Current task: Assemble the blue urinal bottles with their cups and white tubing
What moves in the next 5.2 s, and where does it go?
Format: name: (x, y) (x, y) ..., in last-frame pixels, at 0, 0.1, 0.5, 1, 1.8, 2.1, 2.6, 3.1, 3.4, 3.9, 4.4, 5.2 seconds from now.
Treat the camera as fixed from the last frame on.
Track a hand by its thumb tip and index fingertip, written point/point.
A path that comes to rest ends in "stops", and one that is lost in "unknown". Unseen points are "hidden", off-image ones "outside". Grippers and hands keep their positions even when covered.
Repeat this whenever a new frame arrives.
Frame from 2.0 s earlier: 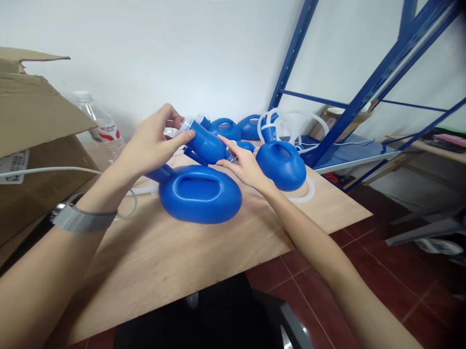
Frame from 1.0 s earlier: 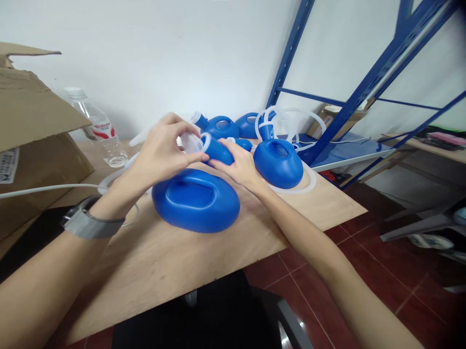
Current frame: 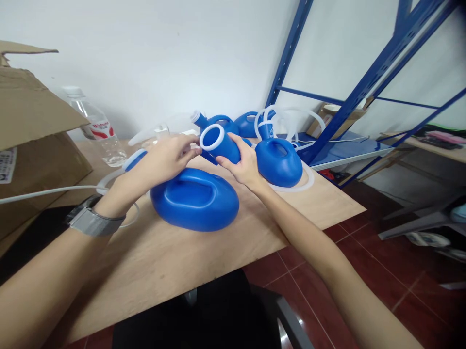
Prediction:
blue cup with hook handle: (224, 146) (224, 146) (227, 146) (222, 151) (230, 140) (218, 148) (199, 142) (200, 144) (200, 144) (198, 141) (190, 140) (184, 136)
white tubing with strapped cap: (108, 178) (108, 178) (108, 178) (108, 178) (108, 178) (108, 178) (278, 177) (278, 177) (279, 178) (278, 175) (279, 176) (253, 176)
left hand: (204, 149)/(204, 150) (203, 148)/(203, 152) (199, 149)/(201, 144) (214, 155)/(204, 160) (207, 155)/(195, 161) (210, 138)/(205, 125) (201, 128)/(188, 132) (203, 132)/(189, 135) (203, 131)/(192, 136) (199, 127)/(186, 135) (183, 112)/(175, 129) (178, 109)/(174, 112)
right hand: (214, 158)/(220, 133) (214, 158)/(221, 133) (217, 155)/(226, 133) (209, 164)/(217, 137) (220, 152)/(230, 126) (208, 164)/(218, 139) (221, 149)/(226, 148) (228, 142)/(227, 148) (225, 139)/(227, 150) (223, 153)/(214, 138) (216, 150)/(207, 148) (228, 148)/(233, 165)

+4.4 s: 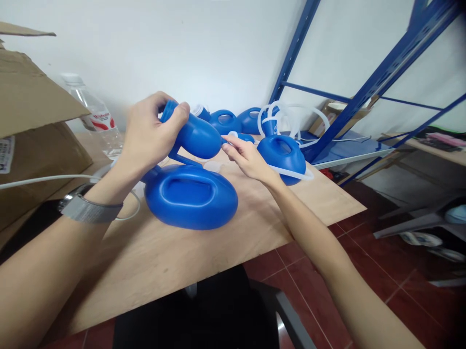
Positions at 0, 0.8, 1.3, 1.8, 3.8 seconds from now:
blue cup with hook handle: (194, 134) (190, 128) (175, 122) (163, 103) (219, 147)
blue urinal bottle: (191, 197) (191, 197) (191, 197) (191, 197) (214, 183)
white bottle rim ring: (128, 155) (128, 155) (128, 155) (128, 155) (165, 155)
white tubing with strapped cap: (287, 173) (262, 172) (230, 148) (209, 143) (137, 191)
left hand: (190, 103)/(180, 121) (186, 99)/(180, 103) (163, 82)/(145, 114) (139, 57)/(124, 90) (178, 161)/(161, 164)
right hand: (221, 145)/(211, 142) (235, 142)/(238, 161) (216, 152)/(206, 134) (223, 141)/(220, 144) (213, 170)/(211, 163)

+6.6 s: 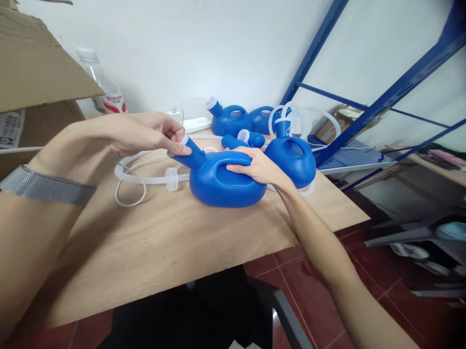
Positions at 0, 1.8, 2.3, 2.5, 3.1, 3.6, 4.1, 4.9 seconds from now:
white tubing with strapped cap: (149, 180) (146, 174) (137, 181) (135, 194) stops
right hand: (224, 167)/(222, 160) (226, 167)/(223, 161) (226, 167)/(223, 161) (226, 167)/(223, 160) (226, 167)/(224, 161) (225, 170)/(218, 153) (183, 162)/(184, 154) (184, 162)/(189, 162)

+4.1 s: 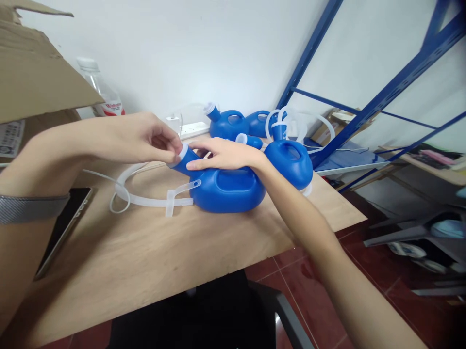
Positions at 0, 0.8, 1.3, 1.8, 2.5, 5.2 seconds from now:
left hand: (179, 158)/(174, 161) (176, 163)/(165, 163) (175, 169)/(174, 168) (172, 165)/(168, 167) unknown

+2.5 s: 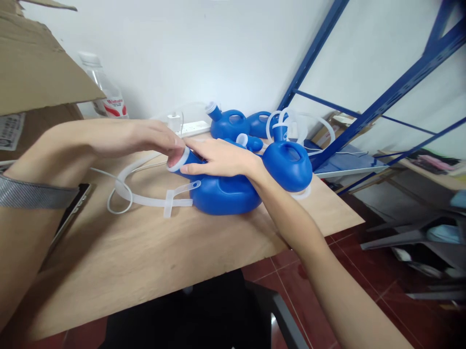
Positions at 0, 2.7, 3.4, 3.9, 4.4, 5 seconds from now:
blue urinal bottle: (226, 189) (226, 189) (227, 188) (231, 187) (212, 186) (203, 189)
white bottle rim ring: hidden (180, 159) (170, 136) (215, 120) (237, 159) (242, 150)
right hand: (176, 169)/(178, 156) (183, 169)/(176, 158) (179, 164)/(175, 149) (213, 110)/(212, 115) (230, 155)/(228, 161) (243, 138)/(243, 142)

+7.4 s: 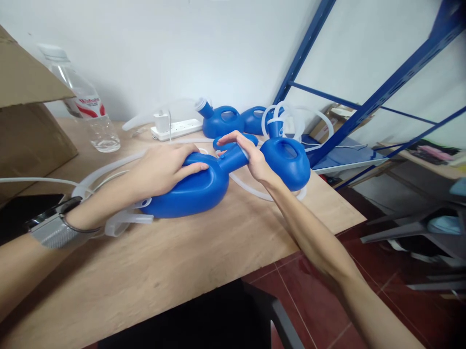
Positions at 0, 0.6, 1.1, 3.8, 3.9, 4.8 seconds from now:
blue cup with hook handle: (218, 144) (218, 144) (218, 144) (247, 139) (243, 144) (237, 147)
blue urinal bottle: (186, 187) (159, 174) (141, 167) (124, 160) stops
white cup rim ring: (201, 153) (201, 153) (201, 153) (210, 130) (210, 130) (220, 142)
white bottle rim ring: (243, 148) (213, 138) (187, 122) (178, 117) (178, 117) hidden
white tubing with strapped cap: (95, 176) (95, 176) (221, 167) (237, 186) stops
left hand: (207, 162)/(200, 158) (174, 148)/(168, 142) (152, 137)/(150, 136) (214, 130)/(212, 126) unknown
right hand: (235, 132)/(220, 143) (221, 159)/(219, 151) (221, 172)/(215, 157) (255, 129)/(243, 130) (258, 128)/(246, 132) (251, 129)/(237, 132)

